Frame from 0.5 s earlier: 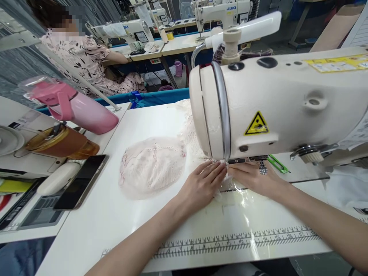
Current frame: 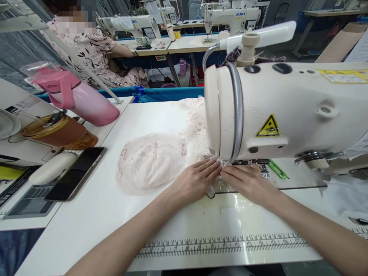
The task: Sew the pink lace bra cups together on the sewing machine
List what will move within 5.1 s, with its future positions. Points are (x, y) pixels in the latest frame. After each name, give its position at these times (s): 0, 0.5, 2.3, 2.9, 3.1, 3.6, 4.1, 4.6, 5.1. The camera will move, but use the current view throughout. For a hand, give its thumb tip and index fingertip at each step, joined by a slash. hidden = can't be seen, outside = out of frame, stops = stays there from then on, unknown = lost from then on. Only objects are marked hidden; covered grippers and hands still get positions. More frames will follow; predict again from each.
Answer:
left hand: (209, 180)/(223, 170) (217, 184)/(222, 168) (218, 176)/(220, 175) (220, 185)/(215, 191) (220, 184)/(214, 191) (220, 188)/(222, 187) (216, 187)/(224, 170) (220, 187)/(226, 169) (221, 187)/(226, 168)
right hand: (234, 175)/(223, 175) (233, 176)/(226, 177) (239, 173)/(227, 170) (228, 190)/(227, 187) (228, 190)/(225, 194) (229, 191)/(224, 196) (227, 190)/(222, 195) (229, 186)/(226, 192) (234, 181)/(230, 187)

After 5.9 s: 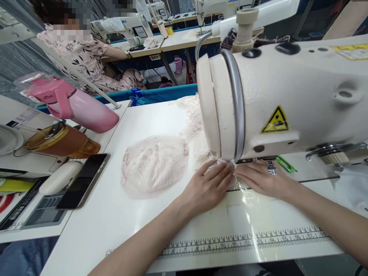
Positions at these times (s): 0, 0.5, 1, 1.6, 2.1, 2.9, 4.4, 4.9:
pink lace bra cup: (207, 156) (204, 151) (203, 149) (203, 148) (203, 147) (202, 148) hidden hidden
left hand: (227, 185)/(235, 174) (224, 179)/(225, 176) (221, 175)/(224, 173) (225, 178)/(228, 165) stops

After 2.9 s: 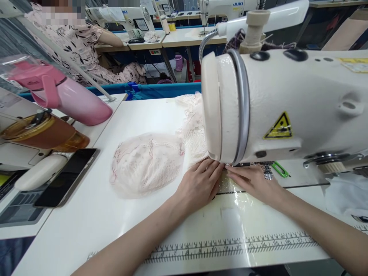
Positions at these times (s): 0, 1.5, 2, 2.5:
pink lace bra cup: (147, 163) (147, 163) (152, 157) hidden

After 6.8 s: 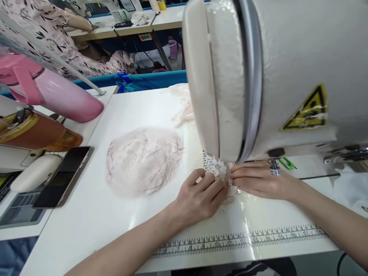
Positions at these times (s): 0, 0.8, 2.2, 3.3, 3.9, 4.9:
pink lace bra cup: (221, 178) (221, 172) (211, 164) (207, 157) (203, 153) (204, 153)
left hand: (224, 182)/(224, 189) (220, 185)/(234, 175) (214, 177)/(221, 169) (221, 178)/(229, 167) (212, 175)/(221, 169) (220, 178)/(224, 163)
right hand: (240, 183)/(235, 186) (244, 173)/(236, 173) (235, 172)/(223, 174) (242, 166)/(230, 164) (235, 170)/(226, 171) unknown

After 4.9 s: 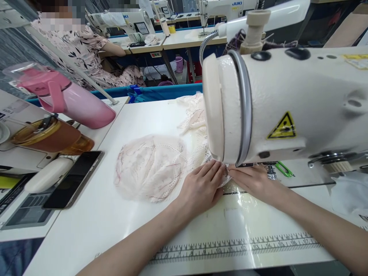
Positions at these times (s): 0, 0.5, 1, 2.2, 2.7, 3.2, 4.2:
left hand: (222, 183)/(226, 169) (223, 184)/(227, 168) (221, 186)/(227, 173) (220, 179)/(222, 167) (223, 180)/(225, 166) (223, 183)/(229, 170) (222, 176)/(224, 168)

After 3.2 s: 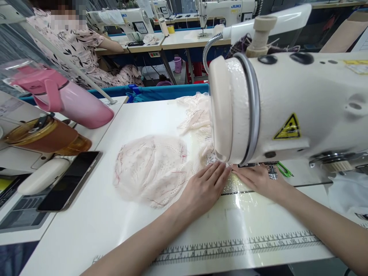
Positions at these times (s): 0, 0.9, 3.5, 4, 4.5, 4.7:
pink lace bra cup: (151, 168) (151, 168) (237, 221) (230, 214) (223, 198) (222, 196)
left hand: (224, 183)/(230, 170) (223, 176)/(224, 168) (235, 205)/(233, 197) (228, 210)/(241, 184) (229, 188)/(235, 169) (227, 184)/(231, 169)

